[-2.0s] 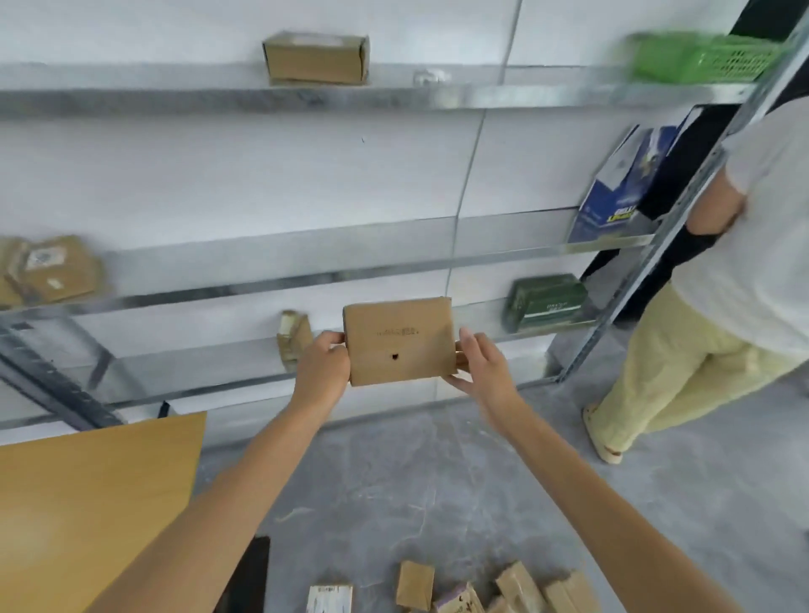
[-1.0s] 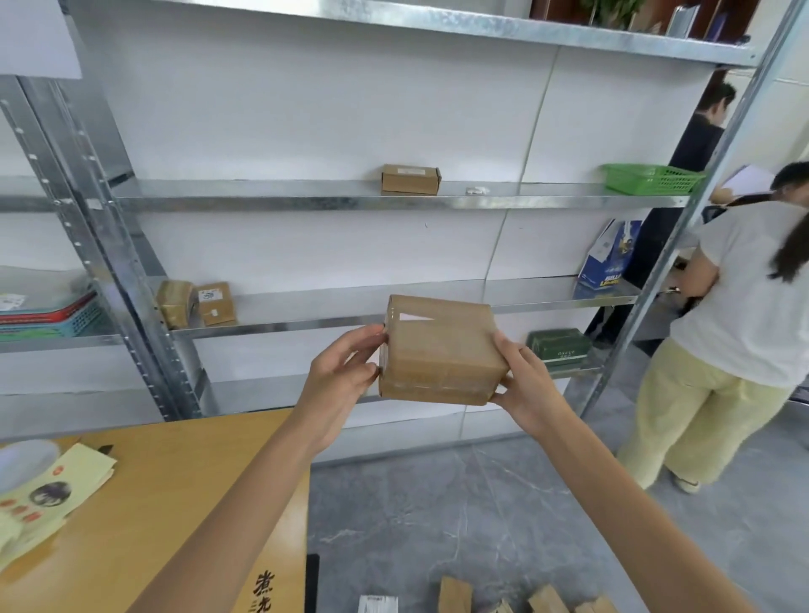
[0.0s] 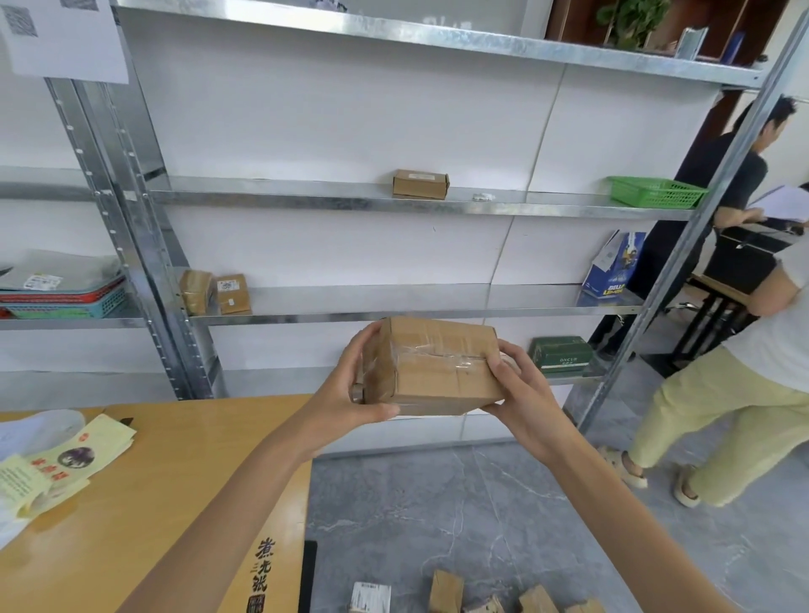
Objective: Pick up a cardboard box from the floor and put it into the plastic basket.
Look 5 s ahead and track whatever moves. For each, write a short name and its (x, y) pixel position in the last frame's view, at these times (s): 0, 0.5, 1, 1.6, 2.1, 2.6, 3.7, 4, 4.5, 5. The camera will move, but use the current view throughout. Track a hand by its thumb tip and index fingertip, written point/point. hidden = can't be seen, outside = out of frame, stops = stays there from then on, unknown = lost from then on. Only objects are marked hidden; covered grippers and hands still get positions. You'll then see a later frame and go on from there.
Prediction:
brown cardboard box with a small hole: (432, 365) (414, 548) hidden hidden hidden hidden outside outside outside outside
left hand: (409, 412)/(390, 326) (393, 536)/(333, 404) outside unknown
right hand: (489, 355)/(480, 345) (483, 402)/(434, 419) outside/(413, 576) unknown

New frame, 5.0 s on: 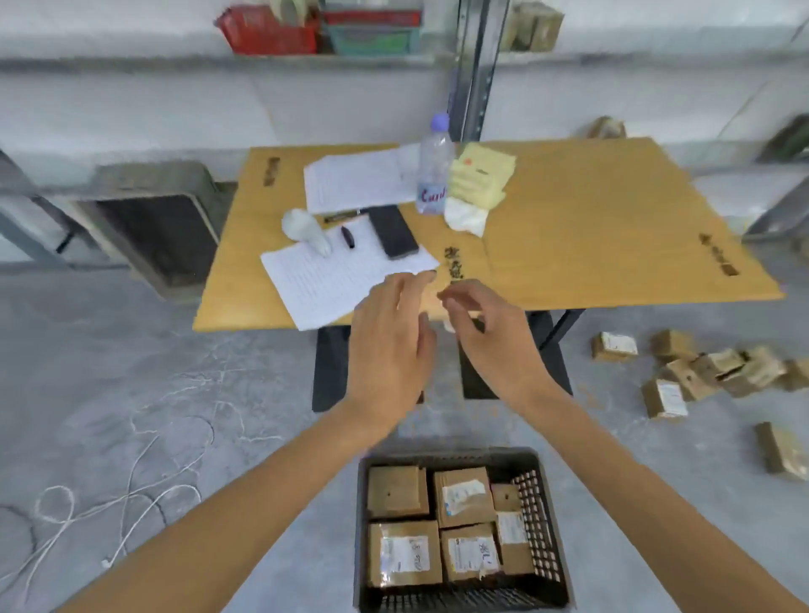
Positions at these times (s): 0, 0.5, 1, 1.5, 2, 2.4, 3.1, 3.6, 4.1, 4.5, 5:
long taped cardboard box with a shipping label: (781, 450) (781, 450) (781, 450) (781, 450) (781, 450) (781, 450) (781, 450) (781, 450) outside outside outside
left hand: (418, 315)/(428, 274) outside outside outside outside outside outside (801, 427)/(786, 419) outside outside outside

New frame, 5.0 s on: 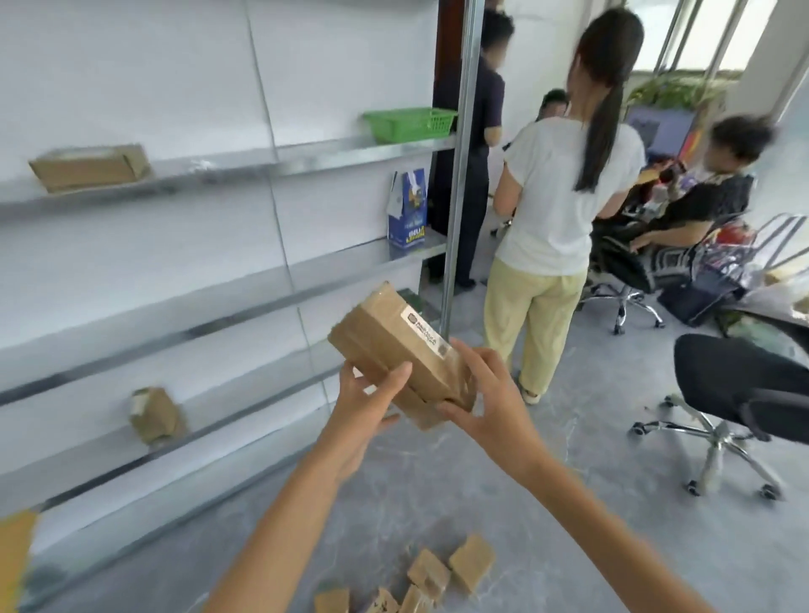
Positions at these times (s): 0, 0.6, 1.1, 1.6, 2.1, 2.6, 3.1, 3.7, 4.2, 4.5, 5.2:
long taped cardboard box with a shipping label: (402, 355) (363, 299) (326, 333) (152, 496) hidden hidden hidden hidden hidden hidden outside
left hand: (411, 366)/(379, 350) (378, 318)/(360, 283) (240, 379)/(235, 332) outside unknown
right hand: (435, 402)/(448, 339) (439, 305)/(409, 318) (400, 357)/(406, 278) (277, 479)/(270, 399) unknown

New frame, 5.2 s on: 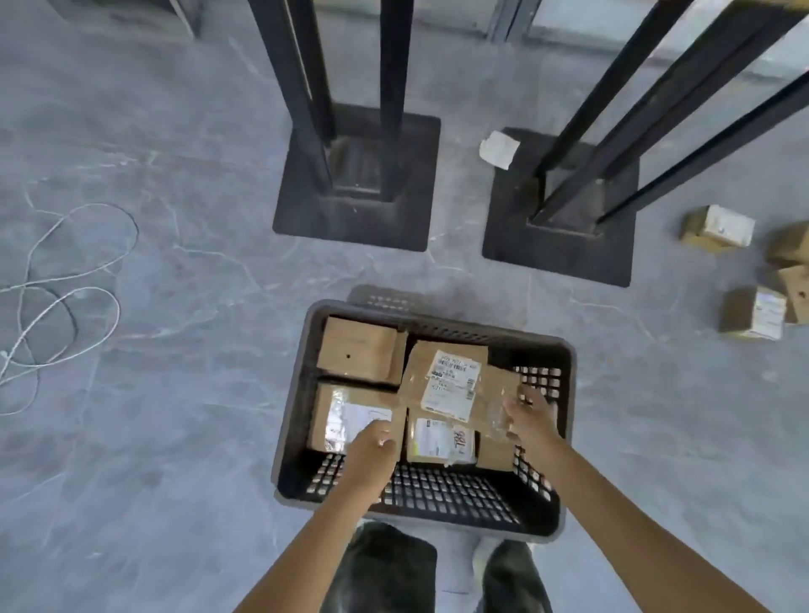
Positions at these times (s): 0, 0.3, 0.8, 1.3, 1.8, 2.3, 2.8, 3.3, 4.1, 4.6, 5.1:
long taped cardboard box with a shipping label: (460, 389) (444, 363) (446, 364) (457, 369) stops
left hand: (386, 442)/(392, 423) (418, 397)/(415, 382) (426, 389)/(422, 375) (507, 300)/(529, 280) unknown
right hand: (502, 395)/(506, 387) (481, 368)/(486, 360) (481, 366)/(493, 345) (561, 280)/(537, 272) unknown

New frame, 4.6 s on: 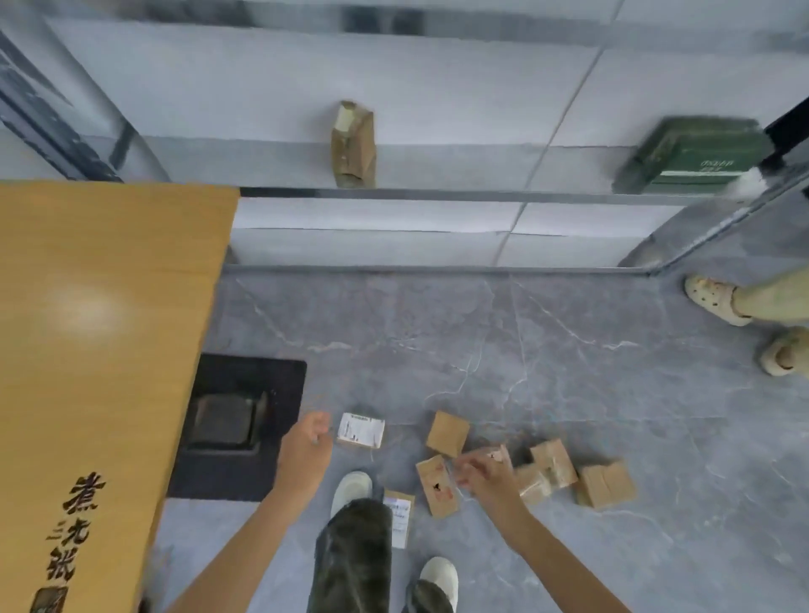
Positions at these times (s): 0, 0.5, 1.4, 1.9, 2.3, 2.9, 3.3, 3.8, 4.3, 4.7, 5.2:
small cardboard box with a large white label: (362, 431) (362, 429) (434, 204) hidden hidden hidden hidden hidden hidden hidden hidden
left hand: (323, 425)/(329, 418) (351, 434)/(341, 426) (365, 240)/(310, 190) unknown
right hand: (465, 469)/(450, 473) (381, 444)/(377, 437) (581, 307)/(553, 240) unknown

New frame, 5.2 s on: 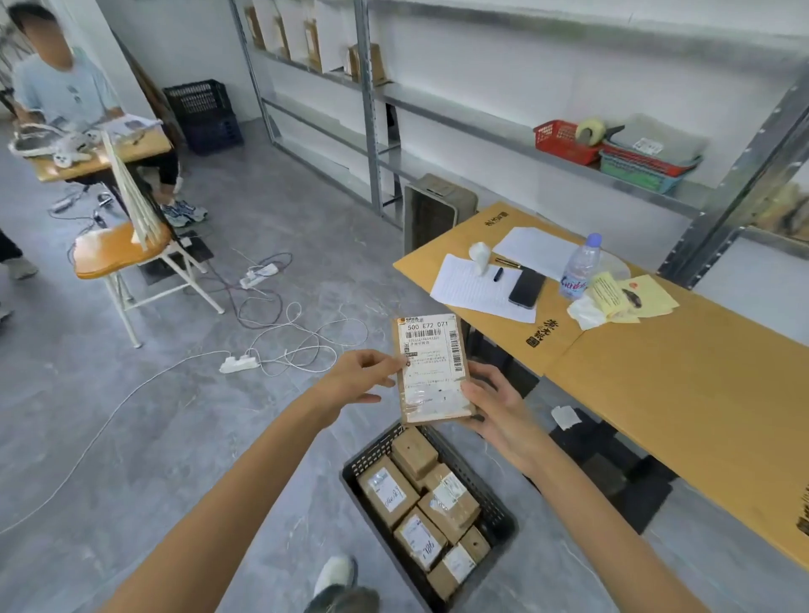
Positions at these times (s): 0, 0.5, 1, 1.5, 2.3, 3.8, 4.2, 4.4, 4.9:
small cardboard box with a large white label: (432, 369) (368, 292) (406, 380) (386, 460) (389, 401) hidden hidden hidden hidden
left hand: (405, 357)/(397, 367) (361, 289)/(361, 286) (385, 374)/(385, 376) (363, 466)/(369, 469) (409, 376)/(418, 376) outside outside outside outside
right hand: (460, 390)/(455, 369) (403, 311)/(415, 317) (423, 407)/(434, 413) (394, 468)/(400, 476) (440, 400)/(437, 403) unknown

